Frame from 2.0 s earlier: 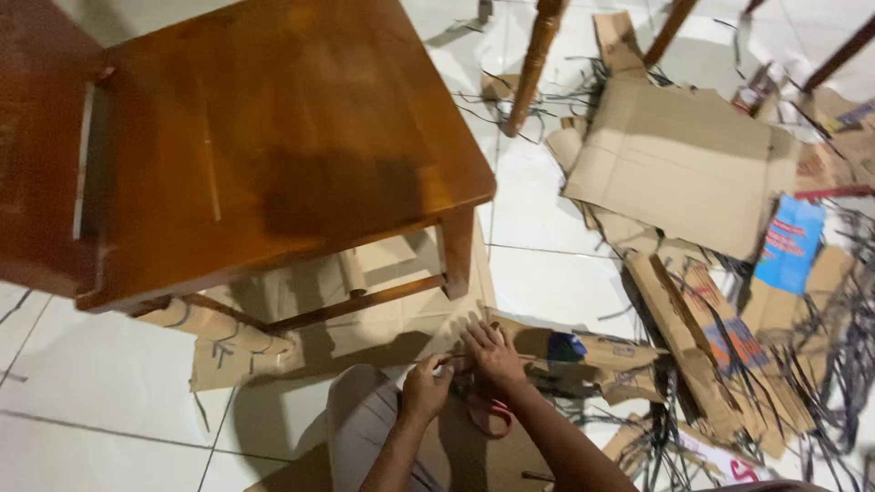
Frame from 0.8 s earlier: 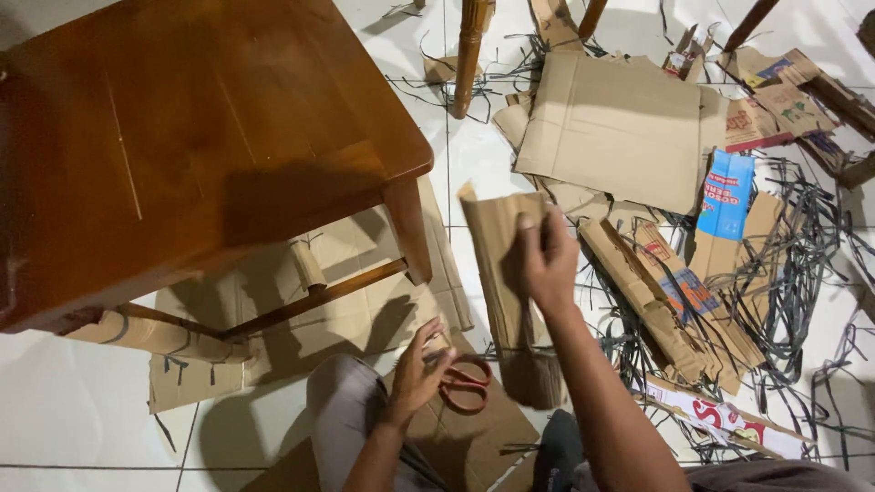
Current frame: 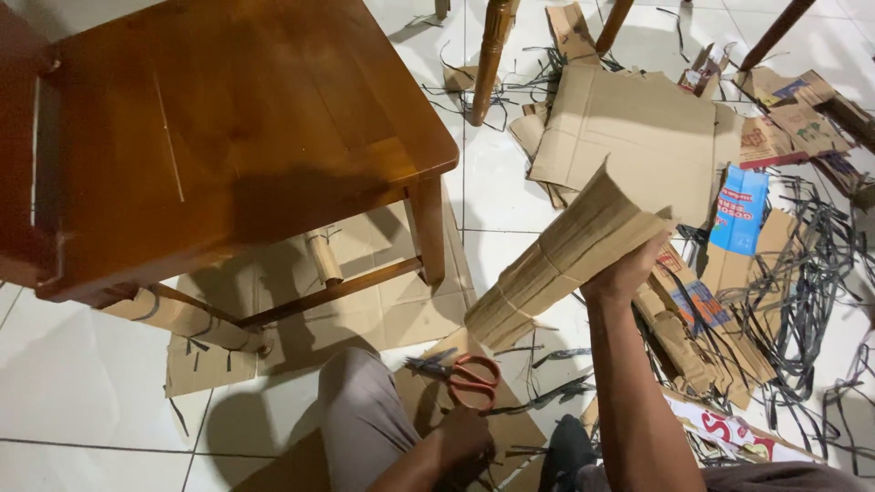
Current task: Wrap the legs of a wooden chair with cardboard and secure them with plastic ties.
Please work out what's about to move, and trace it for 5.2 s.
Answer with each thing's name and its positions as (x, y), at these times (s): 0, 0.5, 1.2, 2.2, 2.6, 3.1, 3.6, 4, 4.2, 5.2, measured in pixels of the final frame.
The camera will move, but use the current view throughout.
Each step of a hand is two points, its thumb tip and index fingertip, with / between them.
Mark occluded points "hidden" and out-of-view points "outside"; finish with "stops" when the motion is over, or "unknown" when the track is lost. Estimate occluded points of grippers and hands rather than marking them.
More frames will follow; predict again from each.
curled brown cardboard sheet: (563, 260) (498, 314) (450, 259) (413, 221) (415, 224) (424, 235) (429, 247) (423, 231) stops
left hand: (482, 458)/(490, 458) (465, 351)/(440, 306) (431, 265)/(417, 267) (409, 246)/(393, 226) (445, 229)/(405, 198) (452, 232)/(423, 206) (454, 227)/(402, 218) (463, 213)/(408, 206) (456, 222)/(419, 214) (446, 231)/(410, 211)
right hand: (659, 220)/(631, 194) (546, 224)/(497, 246) (499, 200)/(482, 184) (395, 212)/(426, 164) (400, 210)/(416, 158) (471, 230)/(467, 210) (458, 271)/(460, 236) (449, 253)/(475, 226) (432, 273)/(443, 245) (422, 265)/(431, 241)

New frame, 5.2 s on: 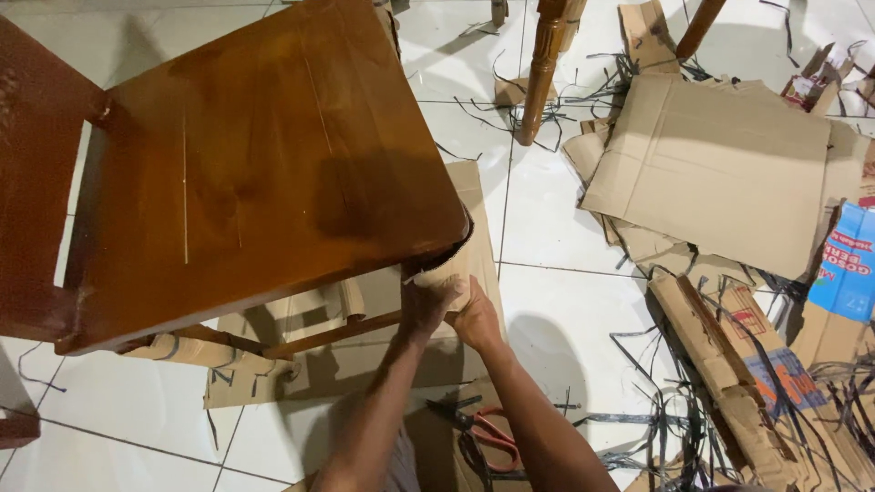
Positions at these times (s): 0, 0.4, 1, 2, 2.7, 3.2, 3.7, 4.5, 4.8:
curled brown cardboard sheet: (448, 280) (450, 281) (438, 270) (435, 269) (439, 266) (440, 264) (443, 266) (449, 283) (449, 280)
left hand: (470, 282)/(436, 255) (441, 260)/(428, 245) (441, 267)/(425, 247) (479, 255)/(452, 257) (463, 264)/(448, 261) (444, 294)/(444, 256) (464, 261)/(459, 245) (471, 267)/(459, 254) (472, 261)/(457, 242)
right hand: (446, 312)/(458, 285) (442, 316)/(458, 283) (428, 292)/(447, 227) (439, 263)/(427, 226) (424, 276)/(430, 250) (423, 290)/(426, 247) (431, 274)/(437, 243) (439, 322)/(453, 286) (442, 317)/(456, 289)

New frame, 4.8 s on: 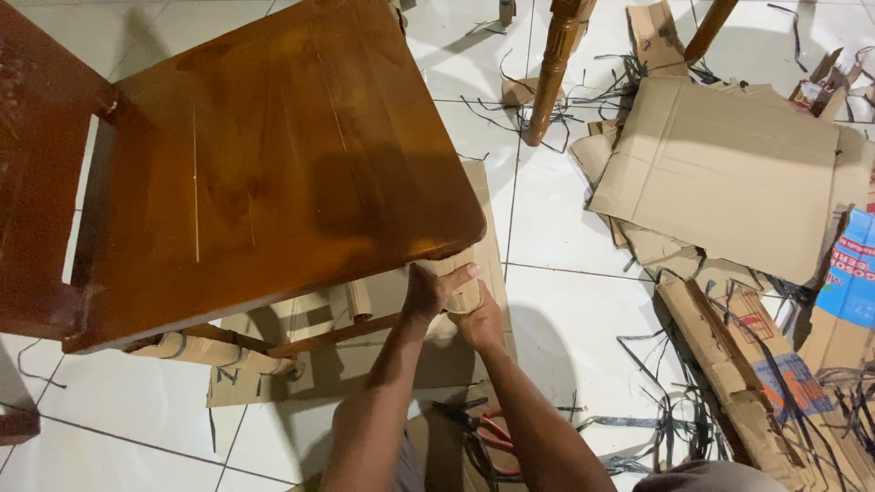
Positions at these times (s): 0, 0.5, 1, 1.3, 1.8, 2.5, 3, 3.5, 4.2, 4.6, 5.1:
left hand: (483, 262)/(467, 242) (465, 250)/(424, 220) (461, 254)/(418, 225) (466, 249)/(422, 230) (457, 245)/(404, 231) (453, 249)/(421, 234) (444, 258)/(431, 237) (431, 263)/(436, 263) (469, 334)/(430, 297) (532, 382)/(535, 382) (591, 432)/(591, 431)
right hand: (449, 317)/(463, 290) (447, 311)/(460, 282) (444, 316)/(463, 276) (449, 311)/(460, 281) (454, 313)/(466, 284) (558, 387)/(559, 378) (613, 438)/(614, 432) (597, 426)/(597, 417) (566, 390)/(570, 376) (615, 368)/(610, 357) (812, 430)/(803, 422)

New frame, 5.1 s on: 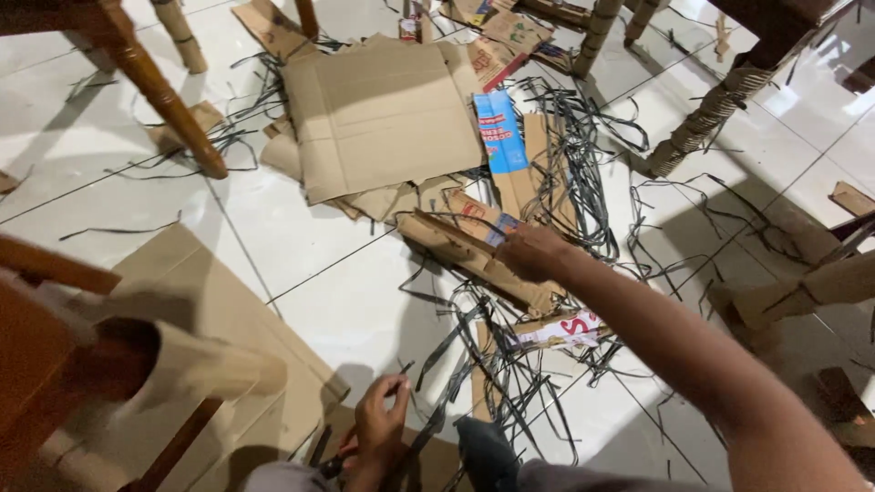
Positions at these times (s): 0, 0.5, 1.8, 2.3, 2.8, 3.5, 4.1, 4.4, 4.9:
long folded brown cardboard strip: (479, 260) (476, 293) (458, 336) stops
black plastic tie: hidden hidden hidden hidden (440, 227) (399, 234) (334, 377) (277, 349) (234, 365)
black plastic tie: hidden hidden (363, 279) (386, 325) (393, 337) (382, 364) hidden hidden hidden
left hand: (405, 383)/(407, 382) (433, 391)/(435, 395) (432, 336)/(434, 331) (357, 329)/(374, 328) (444, 342)/(459, 353) (404, 392)/(416, 400) (306, 376)/(327, 371) (233, 410)/(234, 401) (189, 421)/(129, 424)
right hand: (513, 262)/(509, 260) (506, 304)/(494, 295) (468, 286)/(452, 261) (440, 313)/(446, 315) (464, 261)/(463, 259) (424, 249)/(416, 242) (339, 383)/(336, 370) (334, 335)/(329, 338) (213, 389)/(185, 332)

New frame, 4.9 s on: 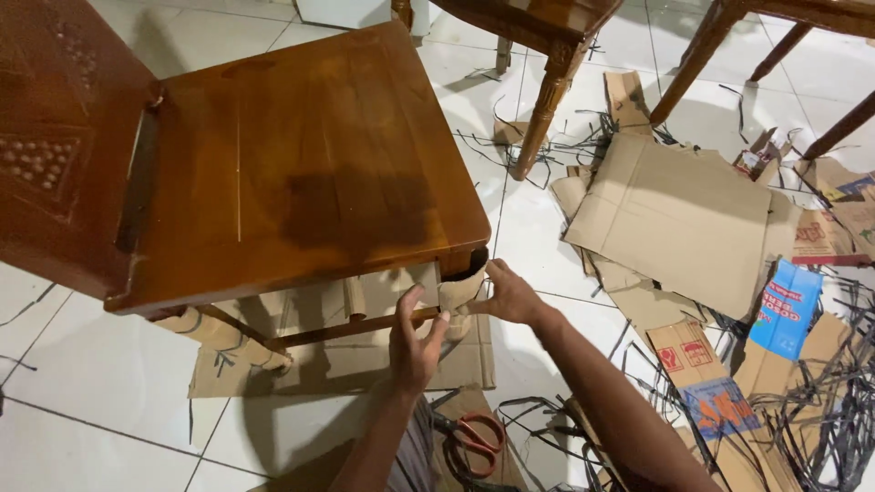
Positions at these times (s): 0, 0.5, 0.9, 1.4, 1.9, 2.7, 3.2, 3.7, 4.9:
curled brown cardboard sheet: (461, 294) (452, 288) (451, 283) (449, 273) (448, 271) (448, 271) (448, 267) (453, 285) (453, 278)
black plastic tie: (476, 303) hidden hidden hidden hidden hidden hidden (521, 291) (479, 289)
left hand: (444, 314)/(420, 288) (443, 309)/(413, 281) (475, 286)/(426, 247) (470, 288)/(426, 255) (461, 276)/(441, 271) (461, 267)/(431, 246) (472, 259)/(442, 266) (464, 264)/(435, 277) (462, 264)/(437, 275)
right hand: (462, 307)/(469, 262) (432, 300)/(444, 254) (439, 298)/(450, 235) (440, 283)/(447, 254) (447, 265)/(449, 260) (447, 280)/(450, 265) (451, 278)/(451, 263) (508, 261)/(505, 268) (471, 257)/(454, 241)

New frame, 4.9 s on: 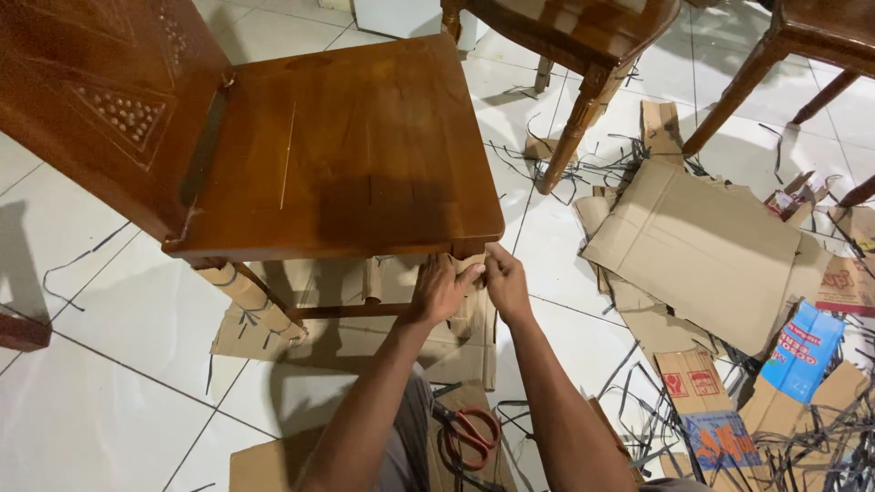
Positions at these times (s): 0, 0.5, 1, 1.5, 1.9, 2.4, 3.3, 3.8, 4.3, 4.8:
black plastic tie: (492, 290) (468, 277) (445, 264) (450, 271) (456, 272) (489, 272) (451, 274) stops
left hand: (479, 263)/(454, 271) (473, 250)/(463, 267) (428, 258)/(433, 245) (445, 306)/(428, 271) (484, 280)/(447, 261) (475, 303)/(448, 277) (443, 288)/(431, 275) (467, 276)/(454, 249) (463, 275)/(459, 264) (442, 271)/(444, 268)
right hand: (488, 257)/(474, 241) (444, 271)/(465, 249) (440, 269)/(468, 254) (444, 272)/(469, 255) (441, 270)/(466, 247) (454, 280)/(469, 242) (443, 277)/(475, 254) (463, 277)/(469, 246) (450, 279)/(462, 249) (454, 280)/(466, 250)

